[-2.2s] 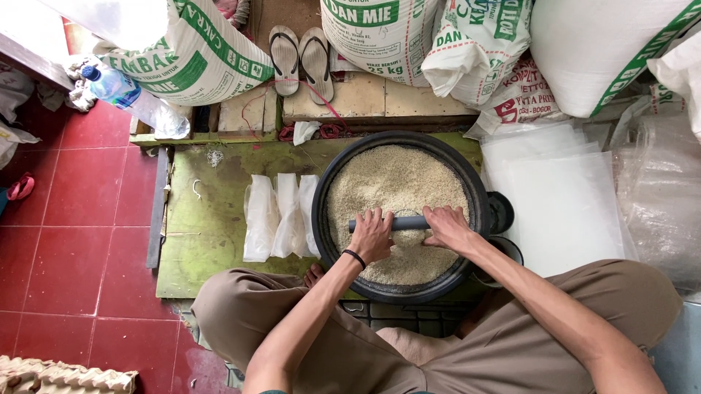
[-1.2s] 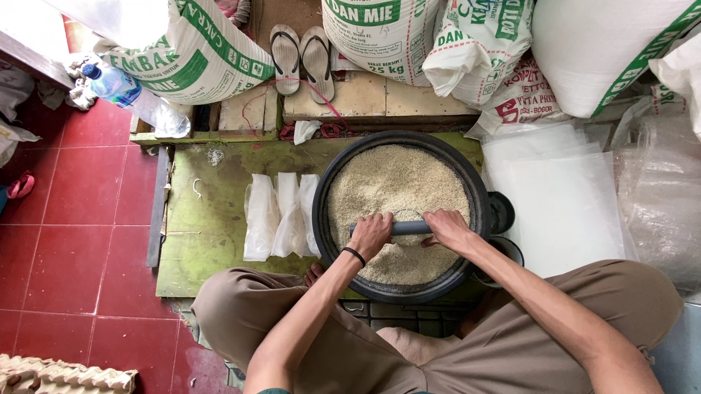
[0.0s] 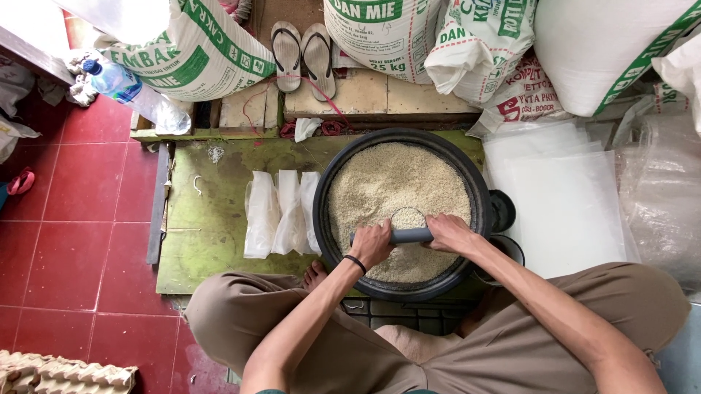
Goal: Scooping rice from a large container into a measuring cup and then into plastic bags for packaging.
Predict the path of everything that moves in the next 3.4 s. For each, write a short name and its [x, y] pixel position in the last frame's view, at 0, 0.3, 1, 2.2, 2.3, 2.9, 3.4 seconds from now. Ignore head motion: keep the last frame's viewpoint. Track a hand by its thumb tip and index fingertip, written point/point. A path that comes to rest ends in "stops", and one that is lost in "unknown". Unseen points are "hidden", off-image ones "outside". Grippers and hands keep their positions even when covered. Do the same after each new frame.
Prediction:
gray plastic pipe: [403, 235] [407, 241] [358, 203] [360, 212] [360, 212] [349, 226] [358, 218]
large dark measuring cup: [501, 209] [501, 209] [501, 209] [511, 181] [513, 174] [441, 178] [443, 179]
left hand: [391, 245]/[384, 229] [388, 250]/[383, 238] [355, 223]/[347, 209] [361, 218]/[361, 214] [362, 214]/[362, 211] [385, 225]/[389, 213] [395, 236]/[396, 217]
right hand: [435, 240]/[433, 223] [436, 249]/[435, 235] [491, 188]/[491, 192] [494, 196]/[502, 201] [496, 186]/[504, 192] [450, 208]/[448, 202] [434, 204]/[446, 209]

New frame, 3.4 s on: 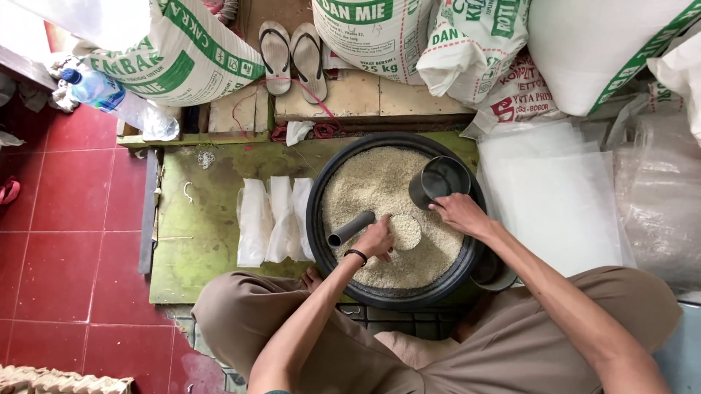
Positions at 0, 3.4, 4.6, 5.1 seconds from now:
small dark measuring cup: [403, 232] [399, 240] [434, 201] [446, 187]
left hand: [393, 240]/[394, 220] [384, 246]/[383, 226] [413, 208]/[414, 188] [415, 189]/[419, 172]
right hand: [431, 207]/[444, 212] [422, 216]/[425, 210] [458, 169]/[426, 183] [463, 165]/[444, 172]

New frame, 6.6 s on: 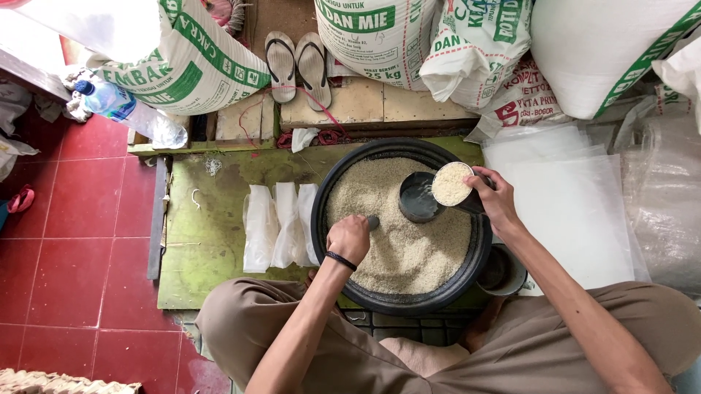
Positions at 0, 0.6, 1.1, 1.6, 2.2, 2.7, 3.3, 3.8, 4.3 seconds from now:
left hand: [355, 232]/[354, 233] [357, 230]/[354, 230] [360, 235]/[353, 229] [361, 234]/[355, 229] [361, 234]/[357, 231] [367, 237]/[358, 231] [371, 238]/[358, 230] stops

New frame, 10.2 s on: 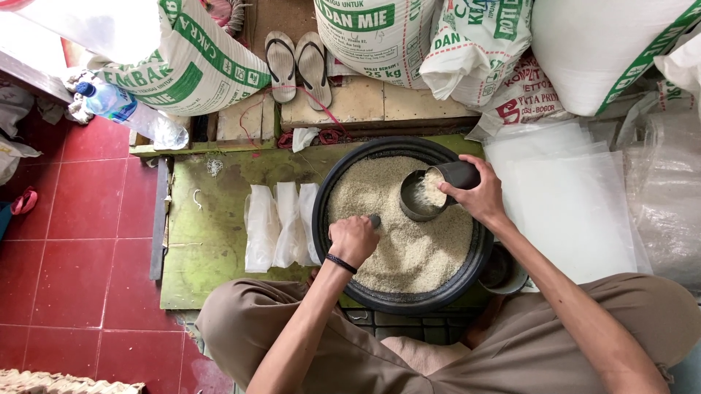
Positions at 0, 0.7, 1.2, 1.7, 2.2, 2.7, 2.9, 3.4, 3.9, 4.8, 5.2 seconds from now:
right hand: [436, 186]/[457, 157] [435, 185]/[457, 154] [437, 184]/[459, 152] [437, 181]/[462, 150] [441, 181]/[466, 150] [444, 182]/[471, 150] [444, 183]/[471, 151] [447, 186]/[474, 153] [447, 186]/[473, 153] [441, 183]/[467, 149] [437, 182]/[460, 147]

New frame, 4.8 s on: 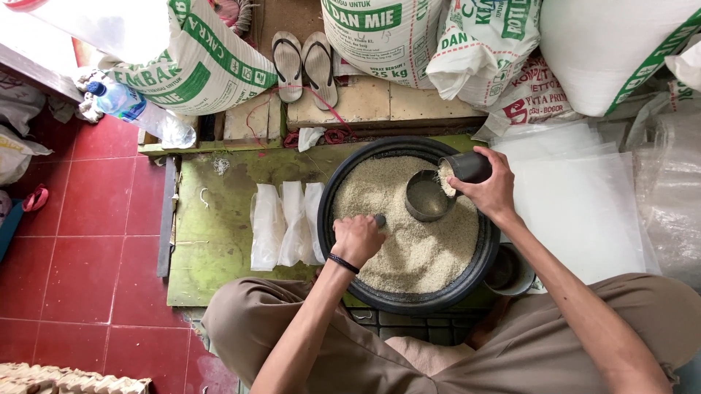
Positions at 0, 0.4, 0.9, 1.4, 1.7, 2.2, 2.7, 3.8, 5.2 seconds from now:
small dark measuring cup: [464, 172] [458, 170] [451, 173] [449, 178] [451, 179] [457, 177] [460, 177] stops
right hand: [446, 182]/[473, 148] [442, 182]/[466, 146] [437, 187]/[457, 149] [435, 194]/[453, 156] [436, 196]/[455, 157] [441, 194]/[461, 156] [444, 192]/[466, 154] [446, 186]/[472, 151] [446, 185]/[471, 152]

